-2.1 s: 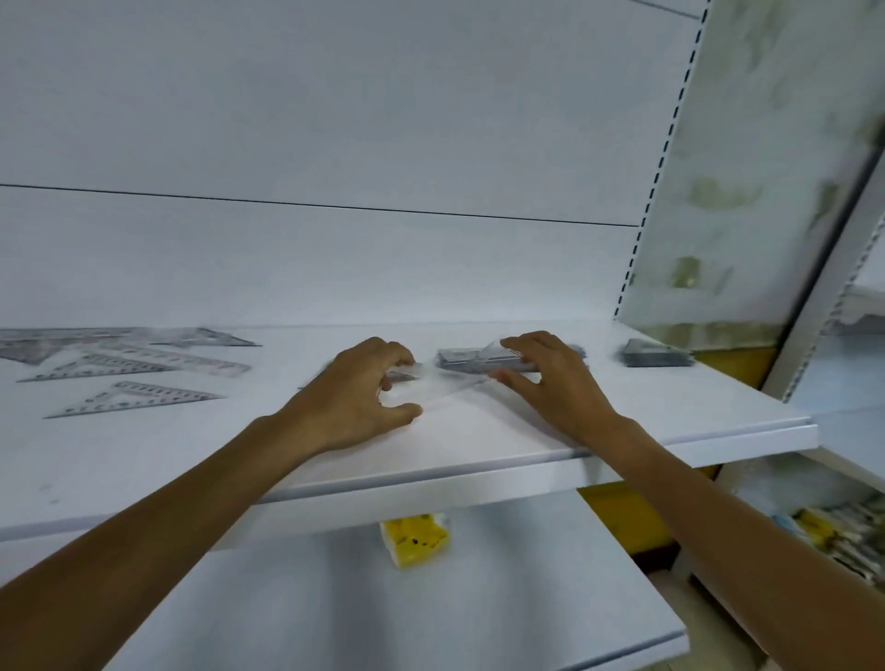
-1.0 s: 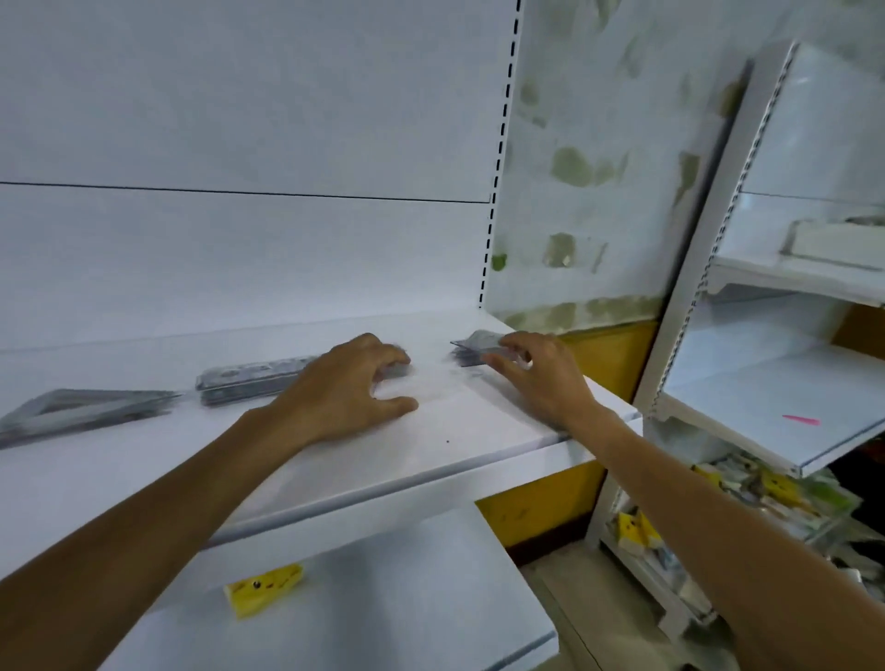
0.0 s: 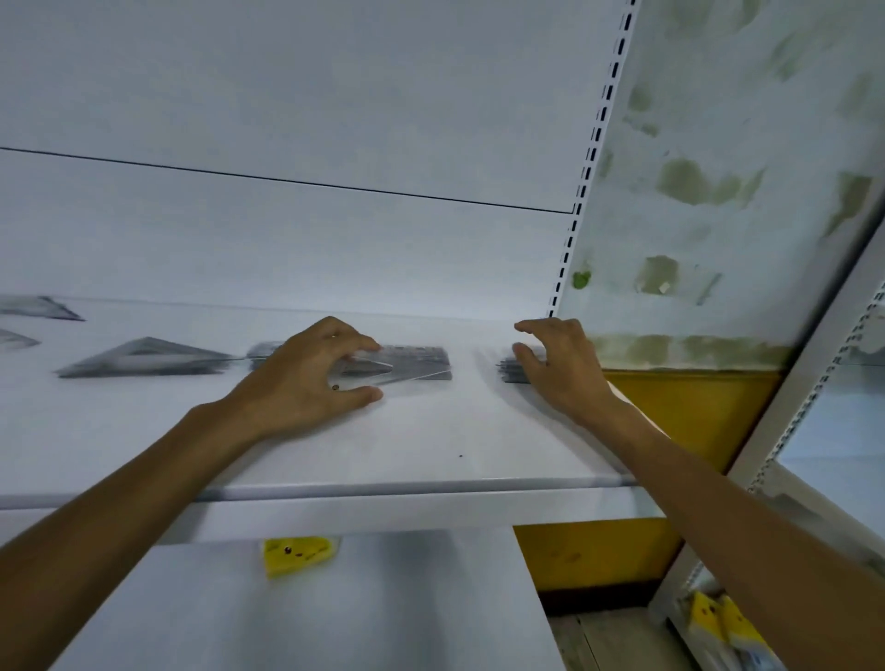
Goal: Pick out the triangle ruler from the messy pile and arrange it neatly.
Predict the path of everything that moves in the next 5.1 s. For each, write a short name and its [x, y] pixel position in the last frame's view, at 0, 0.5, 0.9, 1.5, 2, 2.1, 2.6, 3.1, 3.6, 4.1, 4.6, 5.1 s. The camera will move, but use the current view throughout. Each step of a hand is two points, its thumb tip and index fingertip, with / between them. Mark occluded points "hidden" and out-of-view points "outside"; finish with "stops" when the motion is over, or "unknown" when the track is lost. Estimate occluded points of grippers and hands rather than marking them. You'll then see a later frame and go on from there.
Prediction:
long clear triangle ruler: [383, 374] outside outside outside outside outside outside hidden hidden hidden hidden hidden
left hand: [380, 392]/[384, 348] [105, 325]/[113, 287] [74, 351]/[92, 310] [164, 365]/[182, 334] [169, 361]/[188, 330] [161, 347]/[182, 313] outside outside outside outside outside outside
right hand: [518, 345]/[518, 326] [221, 373]/[229, 333] [81, 420]/[108, 406] [93, 417]/[115, 407] [92, 415]/[114, 406] [91, 414]/[113, 407] [100, 320]/[104, 313] outside outside outside outside outside

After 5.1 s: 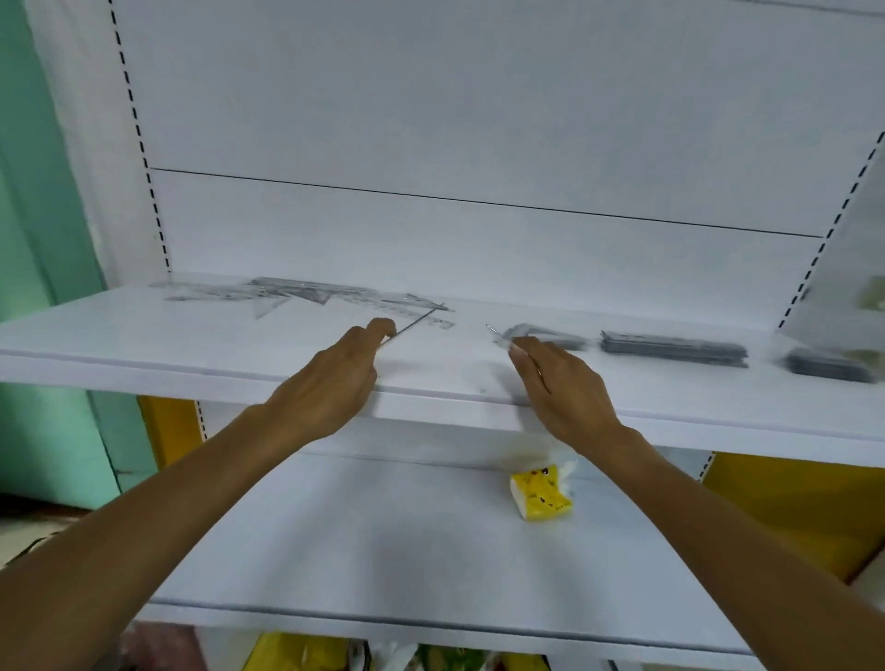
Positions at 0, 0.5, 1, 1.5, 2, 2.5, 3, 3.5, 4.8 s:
clear triangle ruler with black numbers: [509, 342] [567, 343] [553, 325] [530, 329] [541, 330] hidden hidden hidden hidden
clear triangle ruler with black numbers: [408, 327] [483, 306] [488, 334] [488, 342] [485, 308] [547, 325] [551, 334] [534, 331] [534, 331]
left hand: [362, 361]/[392, 336] [441, 335]/[487, 291] [494, 338]/[477, 320] [493, 348]/[474, 327] [491, 318]/[470, 304] [552, 333]/[531, 307] [553, 335]/[530, 312] [549, 326]/[523, 290] [252, 295]/[255, 285]
right hand: [517, 345]/[509, 349] [560, 355]/[576, 324] [549, 336]/[553, 309] [526, 336]/[524, 321] [560, 348]/[545, 333] [574, 374]/[563, 376] [576, 374]/[566, 376] [579, 367]/[564, 364] [337, 287]/[343, 283]

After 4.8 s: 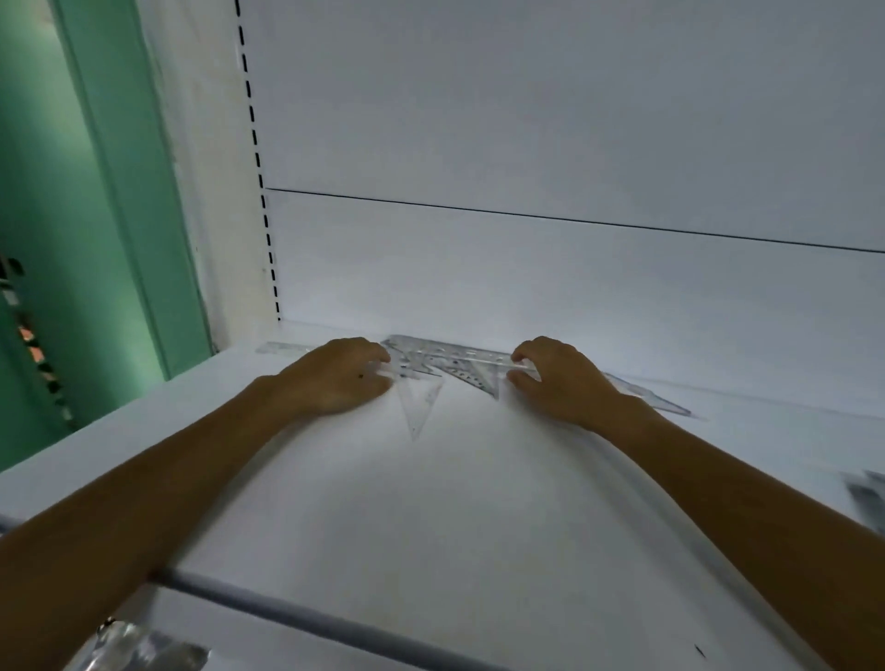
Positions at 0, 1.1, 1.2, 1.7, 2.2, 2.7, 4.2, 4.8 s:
clear straight ruler: [477, 360] [499, 324] [524, 335] outside outside outside outside outside
clear straight stencil ruler: [387, 368] [425, 368] [449, 378] outside outside outside outside outside
left hand: [390, 376]/[390, 356] [431, 370]/[436, 344] [454, 383]/[460, 349] [838, 499]/[842, 430] outside outside outside outside
right hand: [511, 368]/[514, 358] [552, 349]/[542, 332] [578, 362]/[569, 338] outside outside outside outside outside

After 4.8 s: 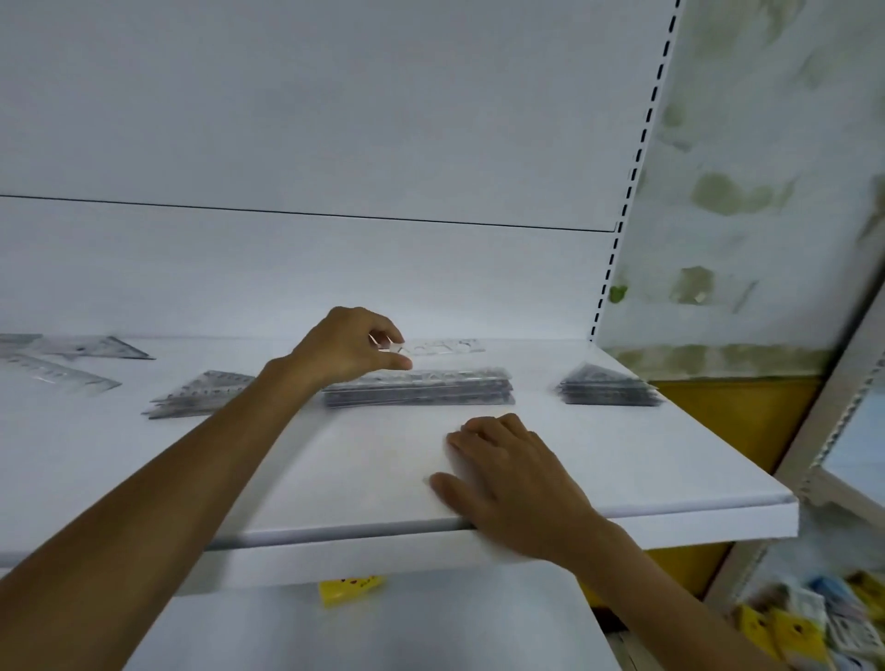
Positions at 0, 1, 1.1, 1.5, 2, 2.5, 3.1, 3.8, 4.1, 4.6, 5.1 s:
clear straight stencil ruler: [426, 347] [441, 374] [441, 374] hidden hidden hidden hidden hidden hidden hidden hidden
clear triangle ruler with black dot: hidden hidden hidden hidden hidden hidden hidden outside outside outside [37, 420]
left hand: [411, 367]/[402, 344] [428, 374]/[418, 358] [396, 362]/[390, 359] [82, 459]/[91, 437] outside outside outside outside outside outside outside
right hand: [431, 473]/[445, 439] [433, 471]/[445, 435] [440, 456]/[449, 434] [217, 370]/[214, 363] outside outside outside outside outside outside [53, 435]/[101, 385]

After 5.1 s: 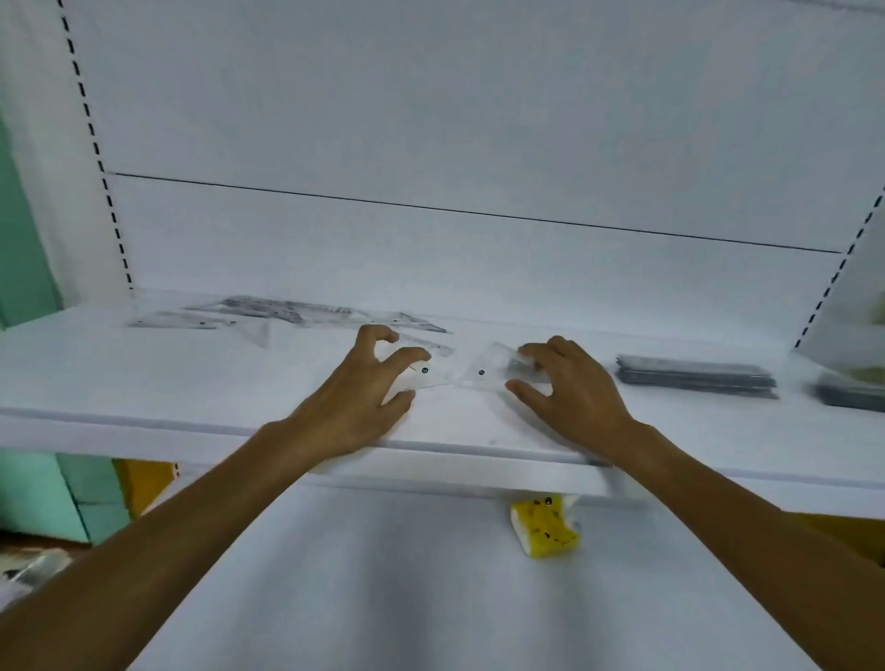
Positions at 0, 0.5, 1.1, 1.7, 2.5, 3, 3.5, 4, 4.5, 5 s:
clear triangle ruler with black dot: [498, 367] [645, 359] [555, 345] [538, 354] hidden hidden hidden hidden hidden hidden
small clear triangle ruler with black dot: [418, 368] [581, 370] [505, 365] [488, 355] [833, 362] [879, 368] [860, 380] [859, 387] [859, 387] hidden
left hand: [411, 389]/[427, 355] [592, 400]/[580, 347] [520, 390]/[498, 338] [501, 377]/[480, 331] [854, 382]/[818, 338] outside/[859, 350] outside/[842, 362] outside/[855, 354] [727, 369]/[709, 347] [347, 424]/[341, 394]
right hand: [508, 379]/[520, 347] [659, 379]/[663, 349] [569, 351]/[566, 327] [570, 346]/[552, 331] outside outside outside outside [715, 342]/[695, 315] [412, 357]/[400, 332]

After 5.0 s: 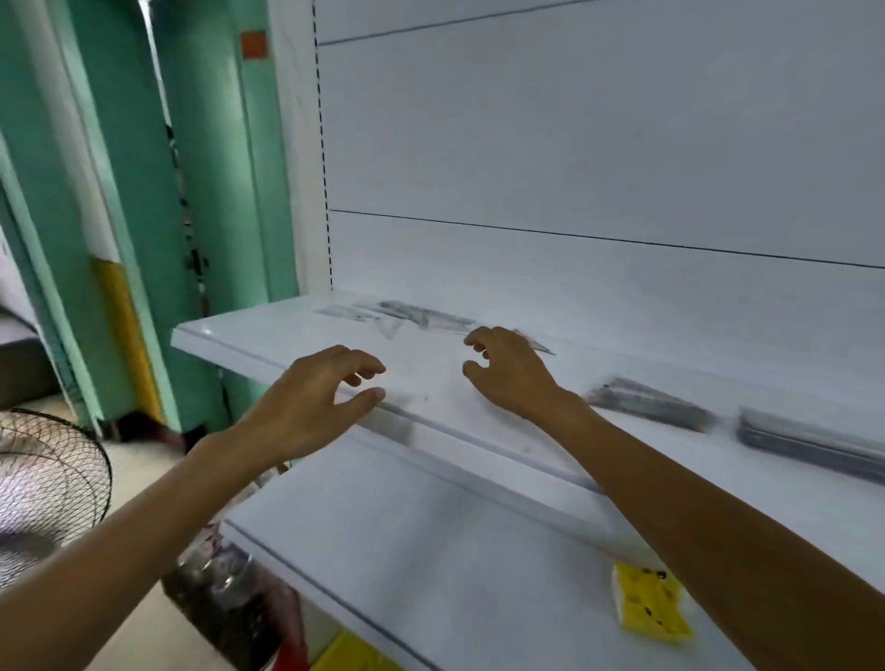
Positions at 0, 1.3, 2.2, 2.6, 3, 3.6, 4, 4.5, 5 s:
plain clear triangle ruler: [387, 327] [395, 357] [380, 385] [372, 395] [413, 351] [651, 419] [819, 489] [752, 464] [684, 439]
clear straight stencil ruler: hidden [432, 315] [416, 317] [415, 322] [438, 323] [702, 406] outside [845, 430] [822, 433]
left hand: [381, 391]/[387, 370] [387, 348]/[396, 337] [346, 387]/[385, 361] [334, 393]/[361, 381] [384, 347]/[413, 327] [636, 409]/[640, 405] [834, 512]/[823, 463] [777, 483]/[772, 430] [696, 449]/[695, 412]
right hand: [465, 358]/[466, 337] [437, 310]/[443, 306] [442, 338]/[443, 335] [422, 336]/[444, 333] [450, 354]/[464, 330] [730, 448]/[761, 432] outside outside [867, 452]/[859, 425]

